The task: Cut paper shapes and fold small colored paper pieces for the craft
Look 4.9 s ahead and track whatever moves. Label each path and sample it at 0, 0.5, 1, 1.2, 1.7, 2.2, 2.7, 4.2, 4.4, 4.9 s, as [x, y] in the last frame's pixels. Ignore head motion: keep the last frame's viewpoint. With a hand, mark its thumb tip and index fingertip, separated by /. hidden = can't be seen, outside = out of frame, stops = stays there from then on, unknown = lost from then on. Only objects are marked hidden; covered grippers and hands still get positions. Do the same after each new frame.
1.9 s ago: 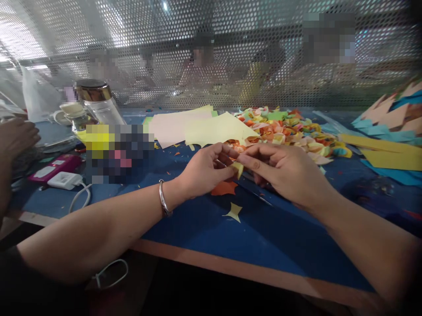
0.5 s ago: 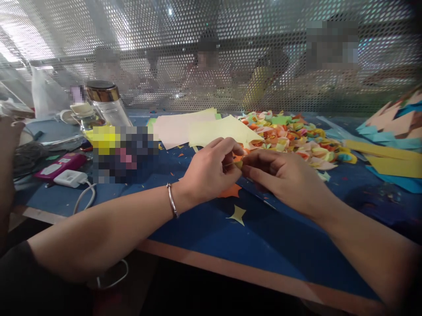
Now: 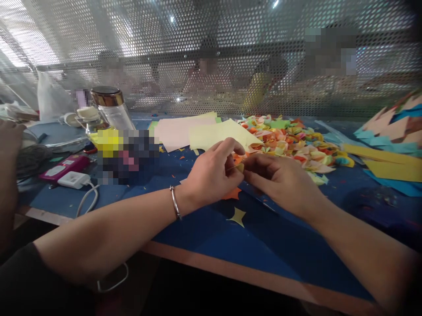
small folded yellow paper piece: [240, 167] [241, 171] [238, 174] [238, 174] [239, 176] [238, 176] [233, 182] [242, 171] stops
left hand: [232, 173]/[242, 158] [243, 166]/[236, 161] [242, 168]/[233, 168] [242, 170]/[234, 170] [234, 179]/[233, 175] [233, 174]/[232, 168] [229, 178]/[230, 173] [227, 168]/[234, 169] stops
right hand: [240, 175]/[240, 177] [233, 172]/[243, 178] [232, 174]/[240, 180] [232, 175]/[239, 180] [234, 176]/[238, 181] [235, 177]/[239, 181] [236, 183]/[235, 185] [243, 173]/[242, 170] stops

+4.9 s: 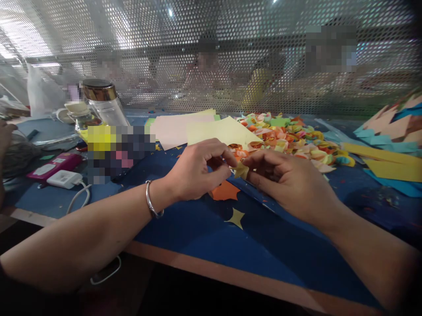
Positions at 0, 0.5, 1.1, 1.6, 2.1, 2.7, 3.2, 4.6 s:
left hand: [227, 168]/[235, 172] [228, 169]/[236, 170] [243, 176]/[234, 171] [233, 172]/[232, 175] [234, 174]/[236, 176] [234, 172]/[236, 175] [232, 174]/[235, 182] [229, 187]/[234, 190]
right hand: [240, 174]/[241, 170] [240, 175]/[241, 171] [239, 175]/[241, 173] [242, 175]/[240, 176] [246, 174]/[240, 175] [249, 173]/[239, 170] [246, 174]/[242, 179] [247, 183]/[242, 193]

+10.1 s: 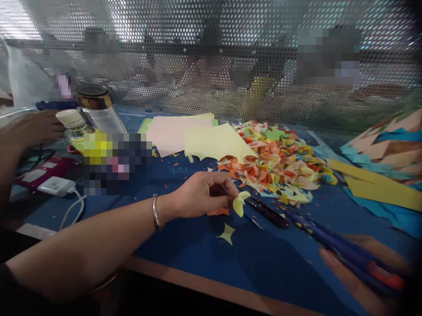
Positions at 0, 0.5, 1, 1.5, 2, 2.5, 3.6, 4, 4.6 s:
small folded yellow paper piece: [240, 203] [222, 164] [225, 165] [224, 168] [223, 169] [232, 183] [236, 187] stops
small folded orange paper piece: hidden hidden hidden hidden [232, 171] [245, 184] stops
left hand: [236, 203]/[233, 199] [213, 163]/[218, 161] [214, 167]/[221, 167] [213, 168]/[221, 168] [216, 167]/[219, 166] [226, 182]/[227, 181] [222, 186]/[233, 189] [226, 185]/[230, 188] [225, 189]/[234, 191]

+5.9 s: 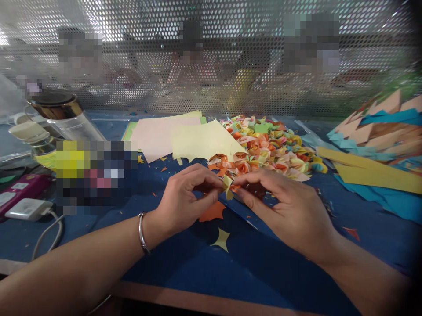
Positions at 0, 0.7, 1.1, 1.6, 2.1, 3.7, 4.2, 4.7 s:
small folded yellow paper piece: [228, 186] [227, 188] [227, 178] [228, 177] [248, 165] hidden hidden hidden
orange paper scrap: [212, 212] [212, 212] [212, 212] [212, 212] [212, 212] [213, 217] [187, 203] [178, 211]
left hand: [217, 188]/[224, 193] [215, 190]/[225, 193] [215, 183]/[226, 180] [218, 187]/[230, 180] [218, 190]/[226, 191] [214, 217]/[211, 209] [188, 197]/[192, 198] [180, 167]/[182, 158]
right hand: [241, 188]/[235, 186] [240, 190]/[233, 189] [239, 184]/[235, 179] [239, 184]/[238, 185] [260, 166]/[258, 168] unknown

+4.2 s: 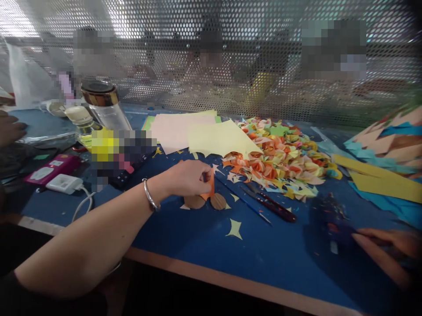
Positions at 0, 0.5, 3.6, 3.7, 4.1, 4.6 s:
pale yellow paper sheet with cut edges: [220, 140] [220, 140] [231, 144] [232, 146] [228, 146] [227, 150]
brown round template: [194, 201] [194, 201] [229, 169] [237, 165] [235, 167] [234, 168]
left hand: [203, 188]/[207, 189] [195, 160]/[197, 153] [223, 143]/[225, 161] [226, 145]/[227, 163] [228, 154]/[231, 160] [238, 167]/[225, 177]

